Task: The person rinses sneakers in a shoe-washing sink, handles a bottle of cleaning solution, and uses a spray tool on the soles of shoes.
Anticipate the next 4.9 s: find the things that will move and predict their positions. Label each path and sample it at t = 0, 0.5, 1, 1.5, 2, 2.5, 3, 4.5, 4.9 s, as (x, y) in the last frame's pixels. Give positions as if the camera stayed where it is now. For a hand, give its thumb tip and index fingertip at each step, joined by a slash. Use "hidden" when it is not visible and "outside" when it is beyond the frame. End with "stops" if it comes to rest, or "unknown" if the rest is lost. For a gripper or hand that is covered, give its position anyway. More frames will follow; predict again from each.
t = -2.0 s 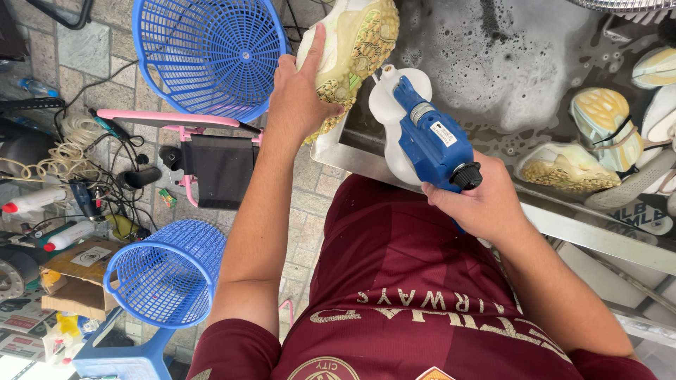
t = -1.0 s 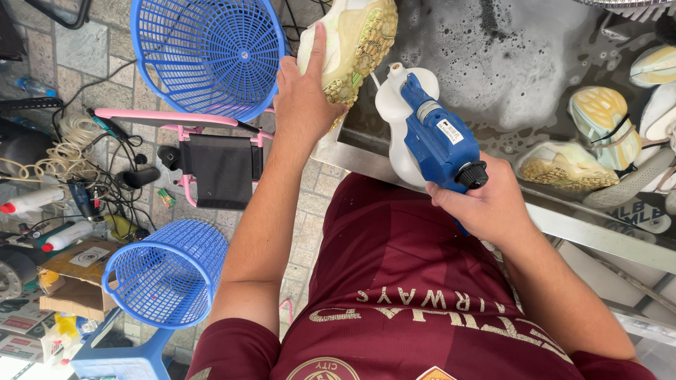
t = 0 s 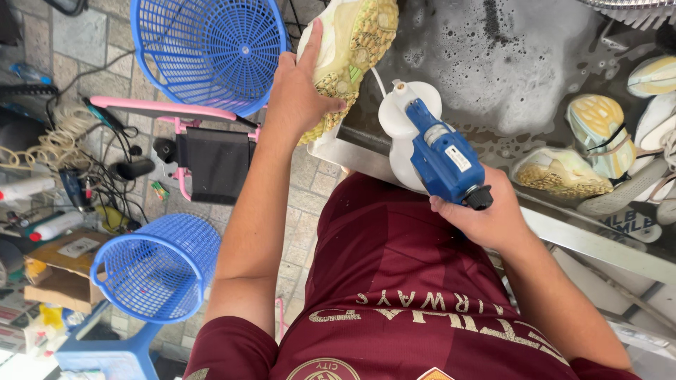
white sneaker with yellow sole: (346, 58) (324, 66) (322, 77) (322, 72) stops
blue spray gun with white bottle: (433, 150) (432, 163) (443, 153) (432, 169) (435, 169) (436, 170) (436, 166) (433, 169) (432, 172)
left hand: (342, 114)/(317, 19) (326, 110)/(290, 43) (325, 116)/(287, 46) (326, 110)/(287, 34) (329, 110)/(288, 34) stops
right hand: (434, 203)/(437, 187) (427, 201)/(424, 190) (431, 193)/(436, 187) (423, 209)/(429, 201) (427, 209)/(431, 198) stops

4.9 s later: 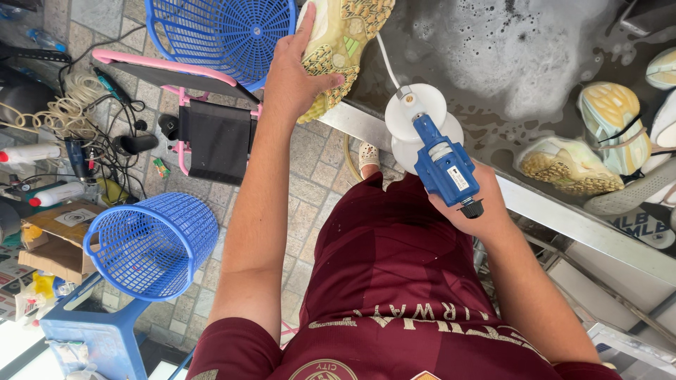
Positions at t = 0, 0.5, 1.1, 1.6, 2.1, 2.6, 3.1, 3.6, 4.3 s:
white sneaker with yellow sole: (338, 47) (340, 49) (340, 50) (340, 50) (340, 51) (339, 49) (340, 48) (340, 49) (321, 58)
blue spray gun with white bottle: (434, 154) (441, 150) (443, 146) (436, 157) (435, 157) (436, 156) (431, 158) (442, 149) (449, 154)
left hand: (341, 88)/(309, 8) (343, 88)/(309, 6) (342, 89)/(310, 7) (342, 89)/(311, 8) (342, 89)/(310, 7) (342, 87)/(309, 5) (344, 86)/(311, 6) (340, 84)/(307, 9) (325, 79)/(300, 42)

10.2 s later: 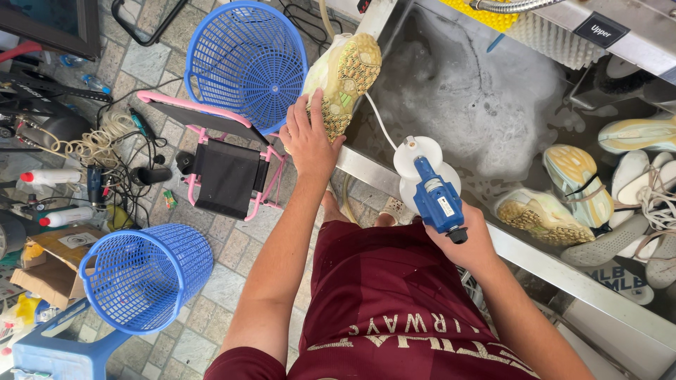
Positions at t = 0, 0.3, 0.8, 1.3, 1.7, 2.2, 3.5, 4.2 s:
blue spray gun with white bottle: (432, 189) (432, 195) (428, 198) (427, 200) (430, 201) (431, 203) (426, 205) (425, 207)
right hand: (426, 225)/(429, 209) (429, 230)/(430, 214) (427, 231)/(428, 211) (427, 232)/(426, 211) (429, 233)/(427, 213) (428, 235)/(427, 213) stops

